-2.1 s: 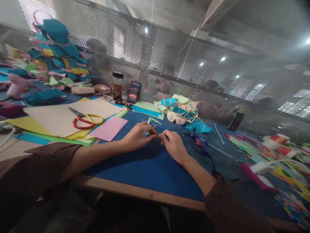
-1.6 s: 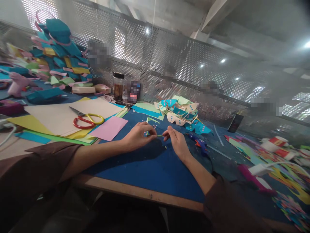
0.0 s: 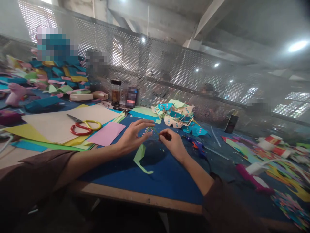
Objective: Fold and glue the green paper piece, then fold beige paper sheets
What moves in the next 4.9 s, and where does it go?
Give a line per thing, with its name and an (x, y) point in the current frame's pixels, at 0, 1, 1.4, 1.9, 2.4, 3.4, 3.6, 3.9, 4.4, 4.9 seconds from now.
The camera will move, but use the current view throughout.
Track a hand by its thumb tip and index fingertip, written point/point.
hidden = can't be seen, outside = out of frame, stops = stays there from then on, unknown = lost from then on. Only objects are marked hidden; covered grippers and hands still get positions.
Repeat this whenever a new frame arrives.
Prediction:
green paper glasses: (140, 154) (149, 158) (147, 169) (144, 170) (143, 170) stops
left hand: (152, 133)/(157, 128) (154, 133)/(153, 138) (152, 139)/(152, 141) (153, 140)/(152, 141) (151, 141)/(151, 142) stops
right hand: (160, 136)/(160, 136) (157, 135)/(157, 137) (155, 137)/(155, 139) (155, 139)/(154, 140) (155, 141)/(154, 141) (155, 138)/(155, 141) (155, 137)/(155, 140) (153, 138)/(154, 140) (153, 139)/(154, 141) (154, 141)/(155, 142)

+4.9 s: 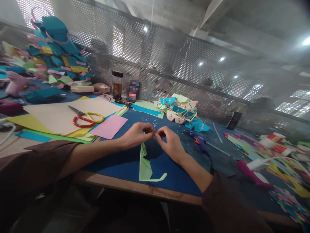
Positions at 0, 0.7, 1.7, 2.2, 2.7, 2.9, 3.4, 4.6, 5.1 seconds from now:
right hand: (157, 135)/(157, 136) (157, 134)/(158, 137) (157, 134)/(157, 137) (157, 134)/(157, 137) (157, 134)/(157, 136) (157, 134)/(157, 136) (156, 134)/(158, 137) (159, 135)/(158, 137) (162, 129)/(161, 134)

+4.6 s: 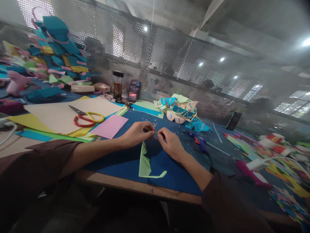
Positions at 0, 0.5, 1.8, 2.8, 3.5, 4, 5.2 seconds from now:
green paper glasses: (144, 160) (146, 157) (145, 132) (152, 133) (152, 135) (149, 134) (152, 127)
left hand: (154, 133)/(155, 134) (154, 131)/(153, 132) (137, 120)/(140, 119) (143, 120)/(144, 121) (145, 124)/(144, 126) (143, 121)/(143, 123) (139, 110)/(142, 117)
right hand: (159, 135)/(158, 137) (163, 129)/(161, 134) (165, 134)/(160, 132) (165, 134)/(162, 133) (164, 137)/(160, 135) (167, 132)/(162, 130) (166, 128)/(165, 131)

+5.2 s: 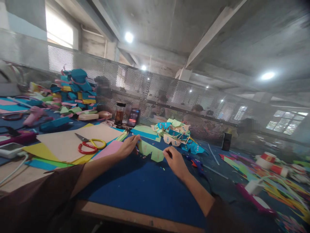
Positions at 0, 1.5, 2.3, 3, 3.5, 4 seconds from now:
green paper glasses: (151, 151) (172, 120) (172, 119) (176, 118) (170, 121) (170, 122)
left hand: (140, 136)/(142, 141) (143, 141)/(143, 147) stops
right hand: (164, 152)/(164, 155) (181, 121)/(180, 122) (182, 118)/(181, 120) (185, 117)/(184, 119) (177, 120)/(177, 121) (179, 120)/(179, 121)

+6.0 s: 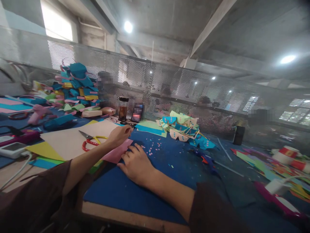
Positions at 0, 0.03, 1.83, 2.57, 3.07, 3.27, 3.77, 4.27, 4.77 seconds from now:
red and yellow scissors: (92, 140) (92, 140) (92, 140) (91, 143) (86, 145) (88, 145) (88, 145) (94, 141) (89, 133)
left hand: (132, 129)/(130, 134) (131, 130)/(130, 134) (115, 133)/(116, 132) (113, 142)/(115, 139) (107, 142)/(114, 142) (102, 144)/(107, 139) (100, 145)/(105, 140) (98, 142)/(102, 137) (83, 130)/(89, 123)
right hand: (116, 166)/(122, 159) (116, 165)/(123, 159) (122, 162)/(121, 162) stops

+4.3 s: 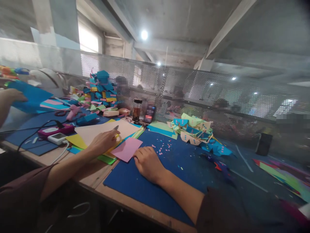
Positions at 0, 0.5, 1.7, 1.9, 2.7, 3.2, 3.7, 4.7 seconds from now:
red and yellow scissors: (114, 135) (111, 128) (155, 137) (161, 133) (163, 132) stops
left hand: (115, 138)/(119, 134) (105, 126)/(110, 120) (143, 149)/(148, 142) (134, 158)/(137, 145) (128, 153)/(130, 152) (116, 150)/(115, 136) (103, 152)/(104, 140) (102, 141)/(101, 143)
right hand: (135, 159)/(135, 158) (135, 157)/(134, 155) (152, 135)/(156, 132) (156, 134)/(160, 129) (166, 134)/(165, 131) (137, 145)/(135, 140) (121, 165)/(122, 156) (122, 166)/(123, 157)

